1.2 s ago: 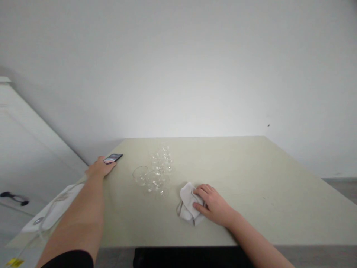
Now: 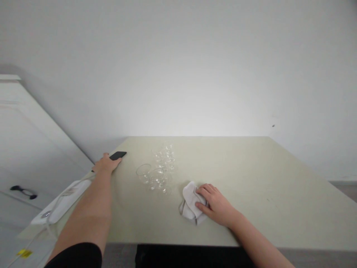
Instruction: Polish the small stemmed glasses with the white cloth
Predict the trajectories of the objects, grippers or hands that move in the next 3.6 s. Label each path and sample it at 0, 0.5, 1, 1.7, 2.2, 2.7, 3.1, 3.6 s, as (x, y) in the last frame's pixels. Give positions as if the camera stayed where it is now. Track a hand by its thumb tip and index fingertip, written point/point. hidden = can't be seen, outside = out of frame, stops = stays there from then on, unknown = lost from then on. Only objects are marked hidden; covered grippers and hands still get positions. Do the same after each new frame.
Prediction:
white cloth: (192, 202) (192, 202) (192, 202) (192, 202) (192, 202) (193, 202) (197, 206) (205, 201)
left hand: (123, 158)/(108, 154) (123, 157)/(108, 155) (123, 158)/(108, 156) (123, 158)/(109, 156) (125, 156)/(110, 156) (125, 135)/(104, 137) (200, 191)/(203, 183) (199, 184)/(203, 180)
right hand: (198, 205)/(195, 194) (198, 205)/(195, 195) (198, 205)/(195, 195) (198, 205)/(195, 195) (198, 205)/(195, 195) (202, 197)/(202, 199) (200, 201)/(199, 199) (215, 190)/(211, 185)

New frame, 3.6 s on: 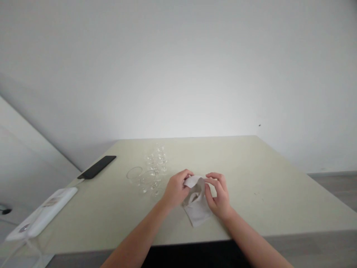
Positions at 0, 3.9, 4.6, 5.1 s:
white cloth: (197, 199) hidden (204, 175) (204, 182)
small clear stemmed glass: (153, 182) (168, 181) hidden hidden
left hand: (191, 183)/(194, 179) (175, 187)/(166, 175) (194, 175)/(197, 164) (193, 176)/(194, 171)

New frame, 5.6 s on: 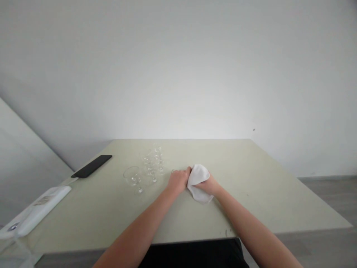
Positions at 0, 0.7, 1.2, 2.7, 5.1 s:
white cloth: (199, 183) (199, 184) (197, 178) (196, 181) (203, 195)
right hand: (192, 186)/(193, 174) (193, 180)/(193, 175) (192, 183)/(192, 174) (192, 185)/(190, 176) (196, 183)/(196, 186)

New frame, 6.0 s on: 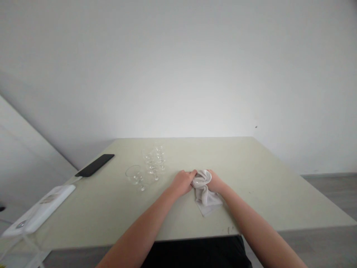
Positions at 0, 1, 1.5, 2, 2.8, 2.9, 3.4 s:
white cloth: hidden (205, 178) (202, 185) (203, 187) (208, 194) (203, 192) (200, 190)
small clear stemmed glass: (201, 178) (195, 166) stops
left hand: (190, 182)/(196, 176) (196, 174)/(193, 163) (198, 169)/(194, 162) (194, 165)/(192, 160) stops

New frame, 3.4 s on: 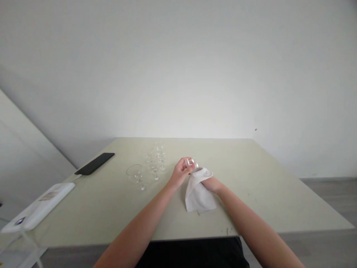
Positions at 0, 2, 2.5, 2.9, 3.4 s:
white cloth: (199, 191) (198, 189) (202, 178) (199, 182) (199, 182)
small clear stemmed glass: (192, 165) (191, 165) (183, 161) (186, 161) (187, 161)
left hand: (195, 166)/(192, 160) (197, 168)/(194, 163) (187, 159)/(183, 155) (191, 164)/(185, 153) (194, 166)/(186, 153)
right hand: (194, 177)/(190, 177) (193, 175)/(190, 176) (203, 164)/(200, 164) (199, 168)/(196, 169) (199, 169)/(198, 170)

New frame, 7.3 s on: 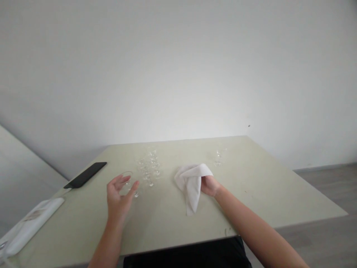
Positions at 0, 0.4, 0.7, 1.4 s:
small clear stemmed glass: (128, 183) (161, 167) (181, 176) hidden
left hand: (139, 182)/(121, 176) (171, 173)/(160, 154) (188, 175)/(191, 169) (183, 178)/(183, 175)
right hand: (196, 168)/(186, 171) (193, 179)/(186, 172) (192, 178)/(191, 173) (187, 190)/(185, 176)

